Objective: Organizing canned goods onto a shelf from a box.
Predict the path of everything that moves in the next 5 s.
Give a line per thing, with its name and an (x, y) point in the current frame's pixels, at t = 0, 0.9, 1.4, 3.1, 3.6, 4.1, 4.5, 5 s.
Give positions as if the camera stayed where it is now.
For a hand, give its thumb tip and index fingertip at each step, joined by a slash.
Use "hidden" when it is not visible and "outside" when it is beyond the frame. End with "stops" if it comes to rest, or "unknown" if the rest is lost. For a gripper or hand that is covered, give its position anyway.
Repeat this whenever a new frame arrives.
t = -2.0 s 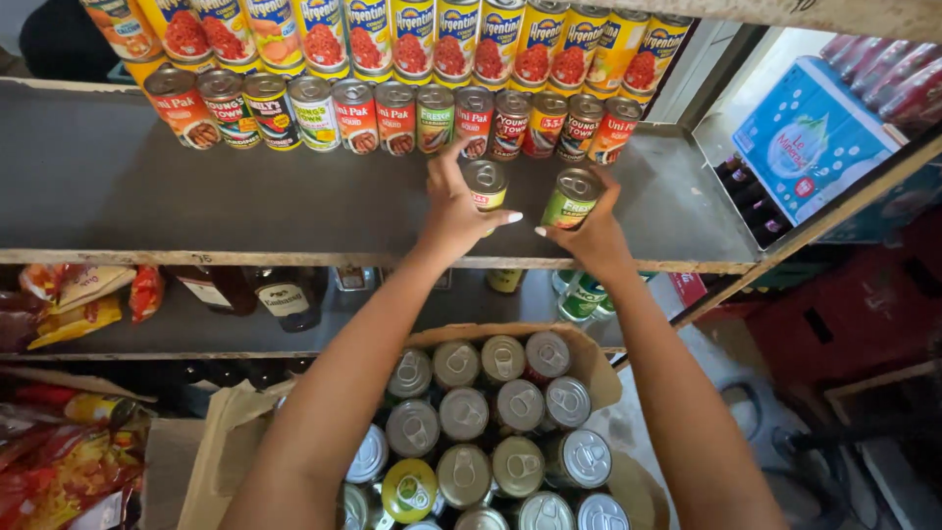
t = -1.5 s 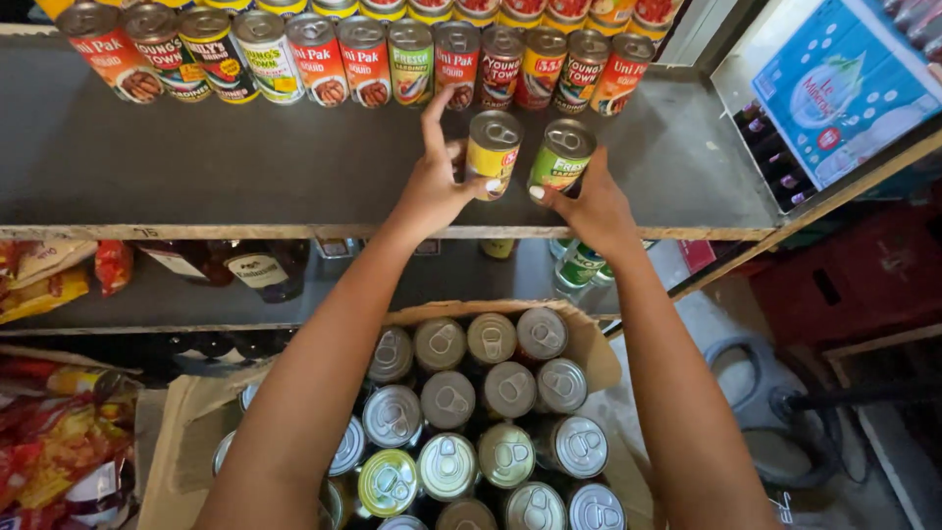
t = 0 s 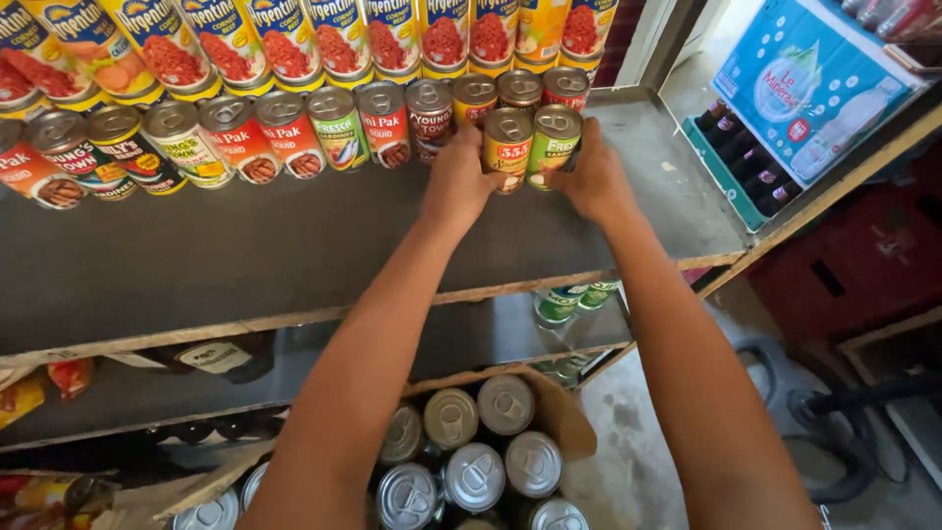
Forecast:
yellow-brown 555 can: (506, 150) (509, 131) (509, 126) (512, 146) stops
green Fresca can: (553, 146) (555, 131) (553, 127) (555, 148) stops
red and yellow 555 can: hidden hidden hidden hidden (357, 238) (421, 255) (423, 241) (429, 241)
red and yellow 555 can: hidden hidden hidden hidden (503, 244) (488, 249) (482, 240) (485, 238)
left hand: (505, 176)/(483, 141) (511, 162)/(480, 129) (513, 160)/(478, 105) outside (401, 270)/(362, 215) (433, 271)/(401, 196) (437, 265)/(393, 188) (441, 277)/(415, 232)
right hand: (543, 176)/(579, 135) (547, 162)/(581, 129) (544, 158)/(581, 129) outside (507, 266)/(555, 224) (478, 271)/(514, 201) (475, 281)/(499, 213) (476, 278)/(497, 227)

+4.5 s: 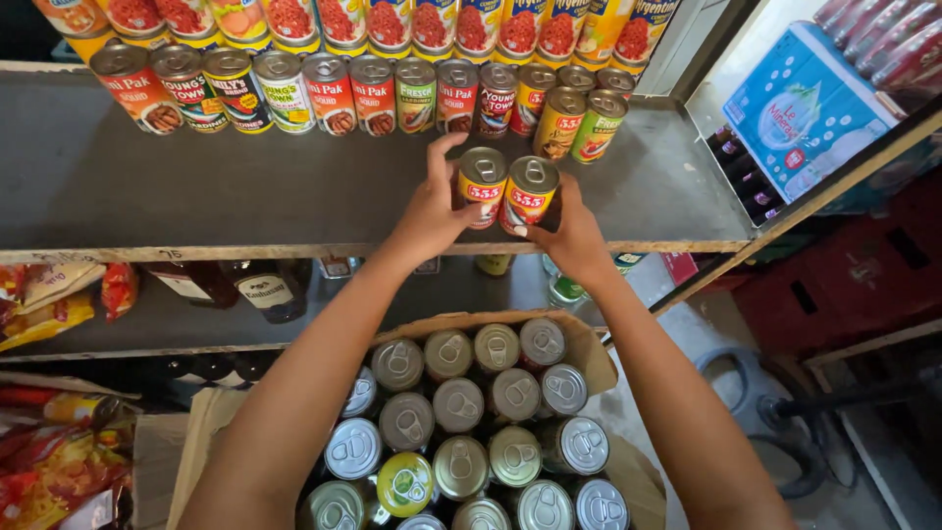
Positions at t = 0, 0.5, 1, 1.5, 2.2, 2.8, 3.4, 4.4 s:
red and yellow 555 can: (481, 185) (484, 188) (489, 162) (486, 131) (494, 128) (489, 114) (487, 115) (472, 122)
red and yellow 555 can: (528, 194) (530, 194) (534, 164) (528, 139) (535, 134) (529, 124) (527, 118) (515, 125)
left hand: (489, 210)/(461, 136) (488, 222)/(471, 180) (491, 193)/(471, 164) (491, 164)/(474, 132) (496, 154)/(468, 121) (492, 162)/(490, 138) (489, 167)/(475, 134) unknown
right hand: (518, 229)/(547, 171) (519, 228)/(542, 185) (529, 194)/(554, 154) (523, 168)/(553, 130) (529, 160)/(553, 157) (520, 165)/(538, 156) (520, 171)/(531, 150) outside

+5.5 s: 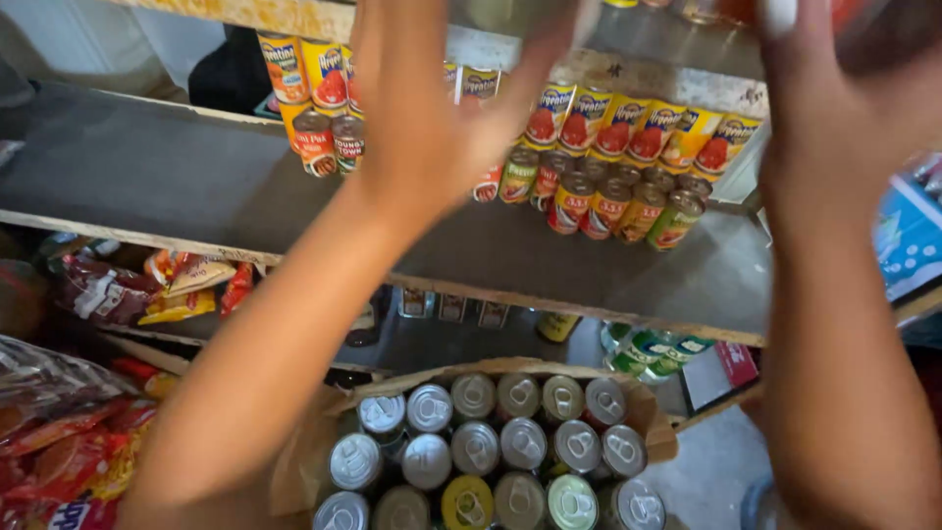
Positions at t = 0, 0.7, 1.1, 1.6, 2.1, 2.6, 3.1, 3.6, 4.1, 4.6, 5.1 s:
red Family's sardine can: hidden (504, 238) (503, 234) (507, 237) (504, 236) (505, 223) (500, 203) (501, 199) (510, 193) stops
orange-red Uni Pak squid can: (839, 22) (564, 249) (549, 245) (545, 245) (543, 242) (543, 227) (537, 207) (537, 204) (544, 196) stops
left hand: (552, 35)/outside (517, 250)/(502, 189) (509, 269)/(487, 211) (505, 264)/(491, 231) (505, 264)/(482, 236) (501, 249)/(481, 222) (496, 228)/(480, 203) (499, 213)/(480, 208) (499, 216)/(491, 209) (503, 217)/(507, 202) (492, 215)/(505, 192)
right hand: (778, 37)/(831, 0) (563, 259)/(576, 229) (543, 269)/(575, 219) (542, 274)/(560, 232) (548, 268)/(569, 239) (548, 249)/(563, 215) (535, 236)/(553, 210) (529, 236)/(550, 230) (518, 238)/(530, 224) (517, 243)/(533, 223) (524, 228)/(534, 216)

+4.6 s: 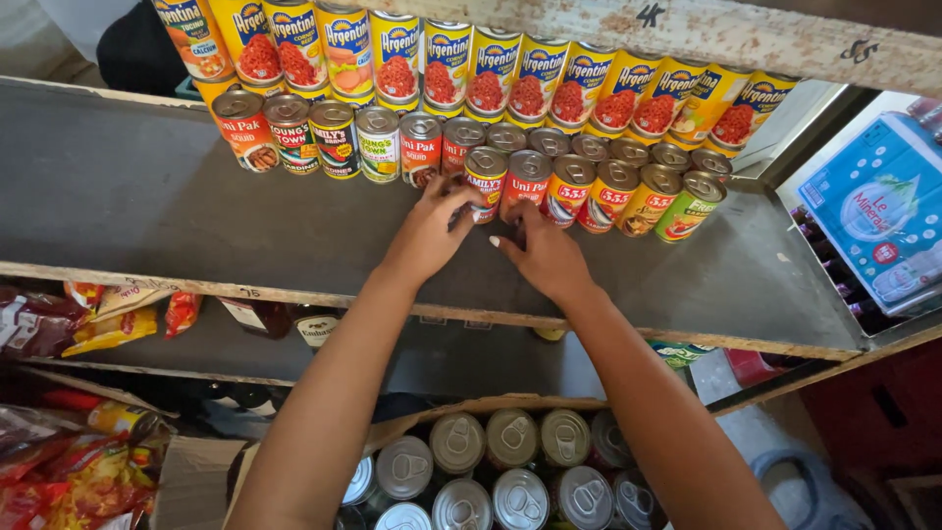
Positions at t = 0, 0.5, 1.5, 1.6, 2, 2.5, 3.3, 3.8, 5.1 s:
orange-red Uni Pak squid can: hidden hidden outside outside outside (348, 23) (399, 249) (397, 247) (381, 184)
dark red Young's Town can: hidden hidden outside outside outside (424, 55) (465, 269) (454, 258) (428, 189)
left hand: (476, 218)/(479, 200) (463, 215)/(476, 186) outside outside outside unknown
right hand: (495, 244)/(513, 219) (502, 227)/(514, 211) outside outside outside outside (449, 303)/(484, 235) (456, 289)/(472, 247) (425, 219)/(454, 186)

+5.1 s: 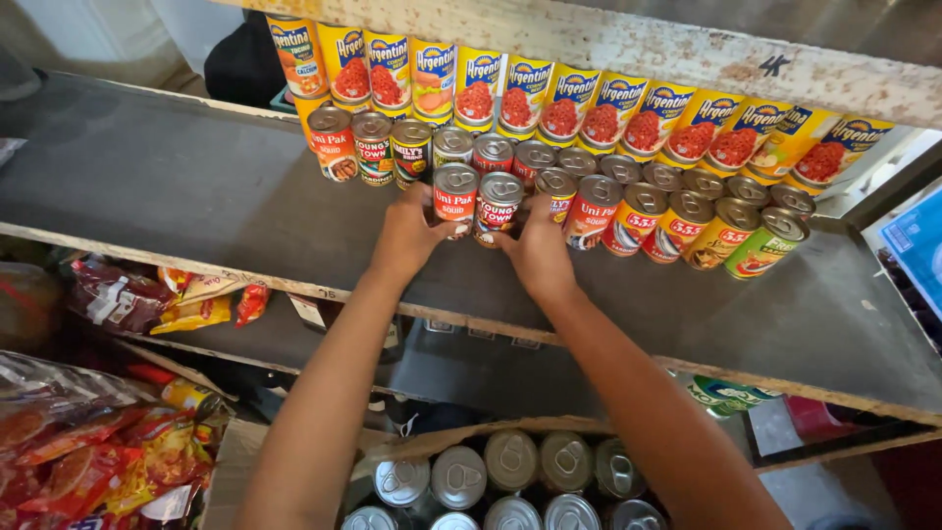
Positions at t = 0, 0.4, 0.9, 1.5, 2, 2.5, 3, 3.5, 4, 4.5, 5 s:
orange-red Uni Pak squid can: (453, 200) (452, 199) (455, 199) (465, 190) (465, 184) (458, 196) stops
dark red Young's Town can: (497, 208) (496, 208) (498, 203) (507, 198) (507, 190) (500, 199) (496, 209) stops
dark red Young's Town can: hidden hidden hidden hidden hidden outside outside outside (392, 83) (411, 251) (425, 256)
dark green Family's sardine can: hidden hidden hidden hidden hidden outside outside outside (591, 83) (520, 275) (489, 279)
left hand: (461, 226)/(438, 202) (455, 222)/(431, 211) (454, 226)/(435, 218) (466, 236)/(465, 219) (469, 245)/(477, 216) (448, 227)/(459, 196) outside outside unknown
right hand: (491, 237)/(523, 207) (481, 248)/(501, 251) (480, 249)/(479, 226) (488, 250)/(489, 218) (487, 250)/(488, 210) (492, 247)/(486, 224) outside outside unknown

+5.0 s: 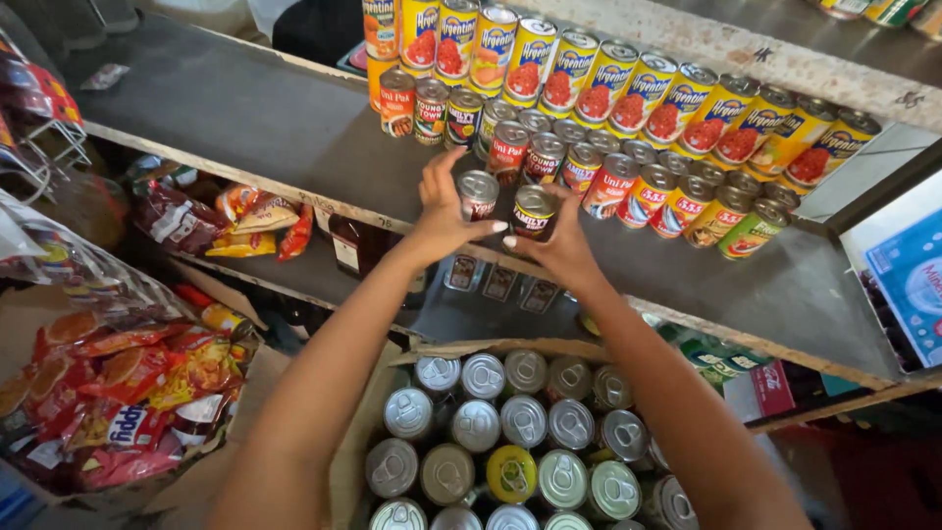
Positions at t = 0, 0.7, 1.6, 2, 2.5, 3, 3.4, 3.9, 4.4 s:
dark red Young's Town can: (475, 197) (477, 205) (444, 173) (431, 159) (434, 159) (438, 147) (441, 141) stops
dark green Family's sardine can: (531, 215) (524, 223) (481, 183) (468, 160) (474, 155) (477, 145) stops
left hand: (486, 222)/(461, 146) (483, 240)/(457, 171) (442, 196)/(431, 168) (428, 183)/(416, 155) (429, 180)/(405, 169) (434, 178)/(427, 170) (435, 181)/(436, 165) (438, 182)/(441, 161) (441, 185)/(431, 153)
right hand: (512, 237)/(545, 184) (519, 250)/(536, 200) (480, 206)/(501, 180) (464, 187)/(487, 161) (457, 194)/(468, 185) (461, 188)/(469, 173) (462, 190)/(467, 166) (467, 191)/(474, 154) (469, 192)/(475, 161)

